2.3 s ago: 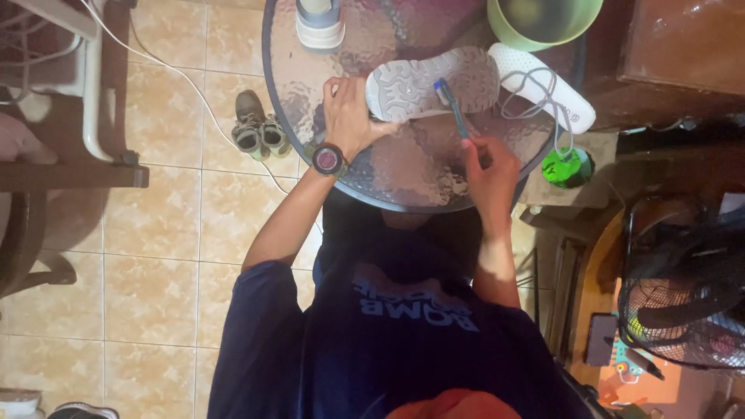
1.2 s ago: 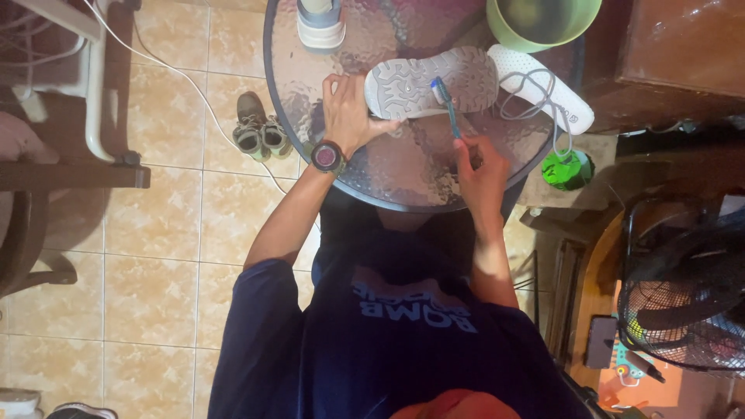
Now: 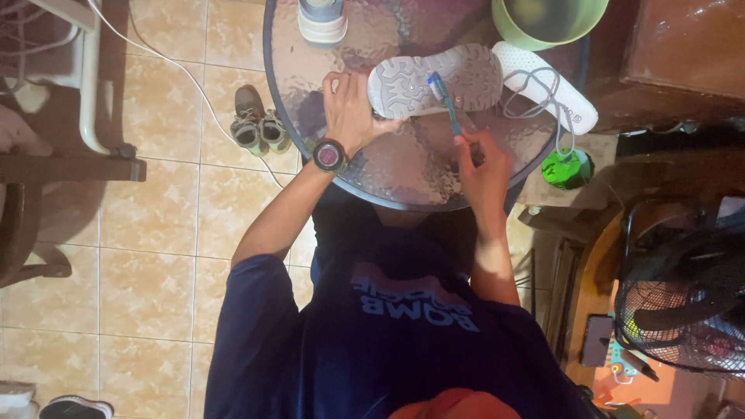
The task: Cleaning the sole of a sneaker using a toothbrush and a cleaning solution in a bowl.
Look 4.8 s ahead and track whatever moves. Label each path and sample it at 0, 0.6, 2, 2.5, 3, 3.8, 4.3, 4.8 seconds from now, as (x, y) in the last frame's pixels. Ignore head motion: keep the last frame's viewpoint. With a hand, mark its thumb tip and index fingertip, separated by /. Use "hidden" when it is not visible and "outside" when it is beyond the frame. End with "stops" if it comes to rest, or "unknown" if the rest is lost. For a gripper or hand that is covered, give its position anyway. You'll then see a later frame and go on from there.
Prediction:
blue toothbrush: (451, 108) (451, 110) (458, 110) (462, 113) (442, 110) (446, 97) (461, 93) (452, 95)
right hand: (460, 139)/(461, 141) (462, 140)/(461, 136) (467, 139)/(469, 138) (471, 143)/(472, 138) (452, 140)/(455, 136) (455, 128)/(458, 127) (469, 124)/(471, 126) (465, 125)/(464, 127)

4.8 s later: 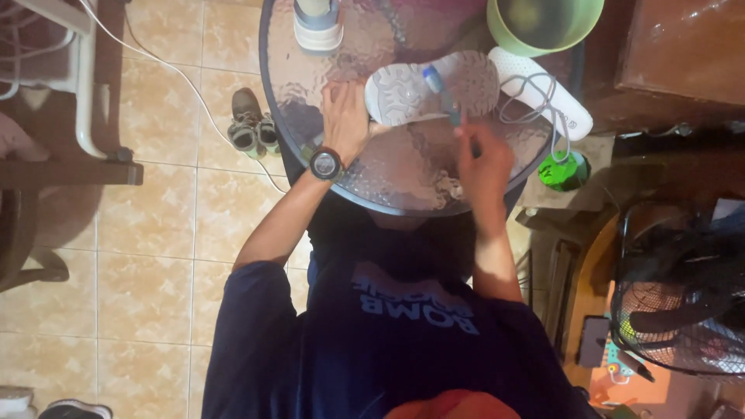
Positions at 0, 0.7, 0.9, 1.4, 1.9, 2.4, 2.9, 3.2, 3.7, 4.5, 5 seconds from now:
blue toothbrush: (448, 101) (444, 103) (452, 99) (460, 94) (454, 99) (467, 94) (476, 91) (483, 95) (470, 99) (484, 112) (489, 106)
left hand: (401, 120)/(365, 93) (401, 124)/(364, 93) (401, 124)/(363, 92) (397, 124)/(363, 92) (399, 125)/(363, 90) (394, 123)/(365, 92) (400, 124)/(368, 89) (402, 123)/(370, 84) (400, 124)/(370, 85) (396, 123)/(370, 85) (394, 125)/(372, 78)
right hand: (461, 132)/(460, 133) (454, 138)/(456, 130) (461, 132)/(462, 126) (468, 124)/(469, 121) (464, 129)/(464, 123) (476, 124)/(476, 121) (482, 119)/(485, 119) (483, 122)/(482, 124) (472, 126)/(477, 123) (489, 138)/(489, 138) (491, 134)/(491, 133)

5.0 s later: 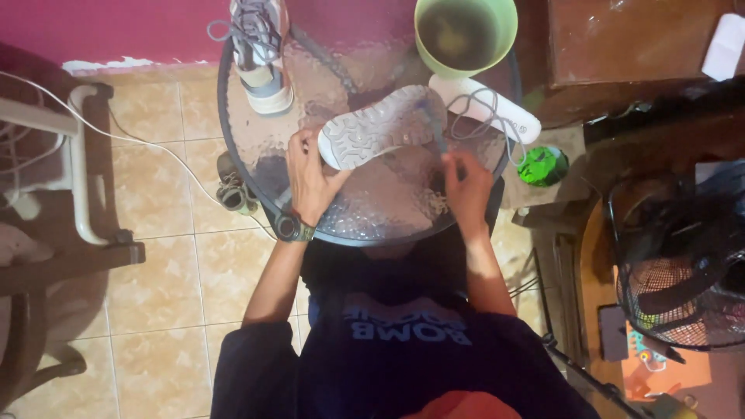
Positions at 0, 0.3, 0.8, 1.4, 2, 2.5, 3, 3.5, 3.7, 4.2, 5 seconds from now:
blue toothbrush: (438, 132) (432, 130) (439, 117) (444, 135) (428, 158) (448, 151) (429, 147) (392, 142) (368, 151) (355, 152) (352, 152)
left hand: (354, 166)/(323, 129) (367, 170)/(329, 115) (360, 171)/(333, 135) (358, 176)/(333, 141) (349, 178)/(328, 142) (355, 180)/(329, 141) (355, 170)/(333, 140) (363, 165)/(335, 122) (362, 163)/(335, 124) stops
right hand: (446, 156)/(446, 155) (441, 151)/(441, 150) (445, 137)/(447, 136) (456, 152)/(455, 155) (435, 181)/(435, 181) (453, 176)/(454, 174) (440, 172)/(442, 171) (405, 167)/(405, 166) (382, 178)/(384, 173) (376, 174)/(378, 173) (370, 175)/(372, 174)

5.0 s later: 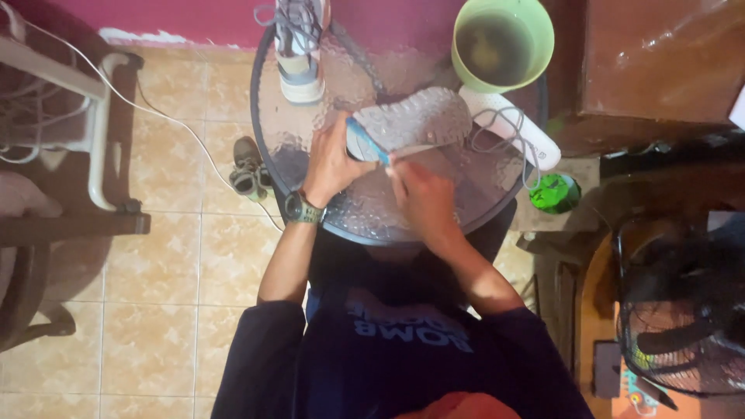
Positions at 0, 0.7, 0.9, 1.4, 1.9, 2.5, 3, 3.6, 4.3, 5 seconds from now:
white sneaker with grey sole: (409, 125) (408, 126) (409, 123) (409, 122) (407, 120) (409, 121) (410, 119) (409, 121) (413, 123) (398, 137)
blue toothbrush: (377, 149) (389, 154) (376, 123) (387, 168) (420, 153) (405, 166) (411, 140) (419, 141) (438, 152) (456, 133)
left hand: (374, 163)/(359, 122) (375, 162)/(359, 125) (378, 161)/(360, 125) (375, 161)/(356, 120) (381, 154)/(357, 112) (380, 157)/(355, 108) (382, 157)/(358, 106) (382, 158)/(355, 98) (380, 161)/(356, 118) (365, 178)/(347, 140)
right hand: (391, 174)/(394, 172) (407, 187)/(406, 176) (388, 148)/(391, 140) (397, 194)/(401, 191) (425, 183)/(427, 179) (398, 196)/(404, 197) (406, 174)/(413, 171) (417, 170)/(424, 164) (439, 182)/(442, 182) (456, 160)/(460, 159)

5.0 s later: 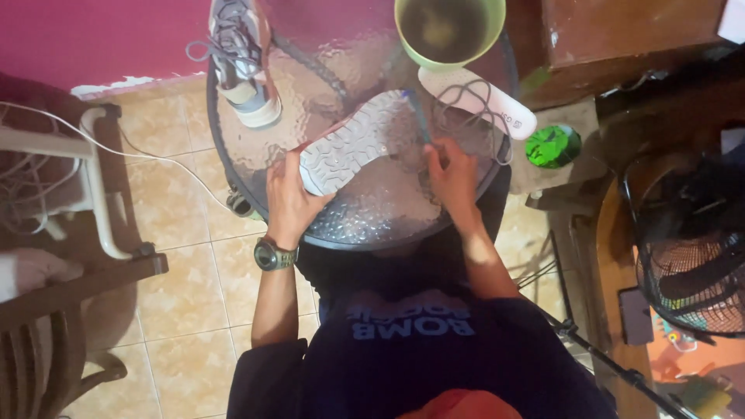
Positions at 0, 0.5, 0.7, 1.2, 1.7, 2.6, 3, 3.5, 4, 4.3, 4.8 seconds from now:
blue toothbrush: (420, 120) (425, 122) (418, 126) (423, 122) (424, 119) (430, 143) (428, 149) (405, 137) (405, 139) (406, 141) (396, 136)
left hand: (336, 190)/(307, 158) (339, 193)/(310, 158) (336, 194)/(308, 158) (336, 196)/(308, 163) (334, 193)/(307, 162) (334, 195)/(307, 158) (335, 197)/(308, 161) (335, 196)/(312, 169) (327, 196)/(316, 168) (325, 196)/(321, 179) (326, 197)/(321, 179)
right hand: (427, 148)/(431, 146) (432, 150)/(433, 149) (425, 153)/(427, 152) (429, 149)/(432, 146) (429, 142)/(433, 138) (435, 167)/(437, 164) (433, 176)/(437, 173) (414, 161)/(413, 158) (415, 165)/(420, 158) (418, 165)/(422, 161) (419, 149)/(431, 154)

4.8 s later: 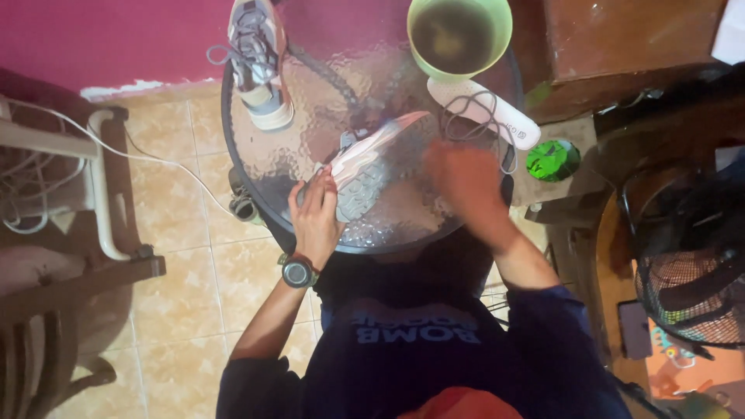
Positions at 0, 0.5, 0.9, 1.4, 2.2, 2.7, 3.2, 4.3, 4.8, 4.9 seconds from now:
white sneaker with grey sole: (375, 159) (376, 161) (378, 156) (367, 143) (361, 131) (356, 126) (359, 125) (358, 130) stops
blue toothbrush: (407, 142) (412, 143) (436, 125) (426, 141) (435, 135) (385, 151) (356, 160) (392, 134) (410, 132) (425, 123)
left hand: (337, 200)/(333, 182) (338, 201)/(332, 182) (334, 197)/(328, 172) (341, 190)/(314, 155) (340, 157)/(308, 117) (322, 135)/(311, 124) (323, 135)/(312, 130) (326, 139)/(309, 133) (330, 144)/(310, 136) (329, 145)/(310, 138)
right hand: (430, 154)/(440, 161) (425, 156)/(440, 162) (449, 143)/(452, 137) (430, 171)/(436, 165) (435, 163)/(440, 161) (383, 176)/(394, 172) (369, 182)/(373, 175) (410, 156)/(414, 146) (426, 150)/(431, 142) (431, 147)/(439, 139)

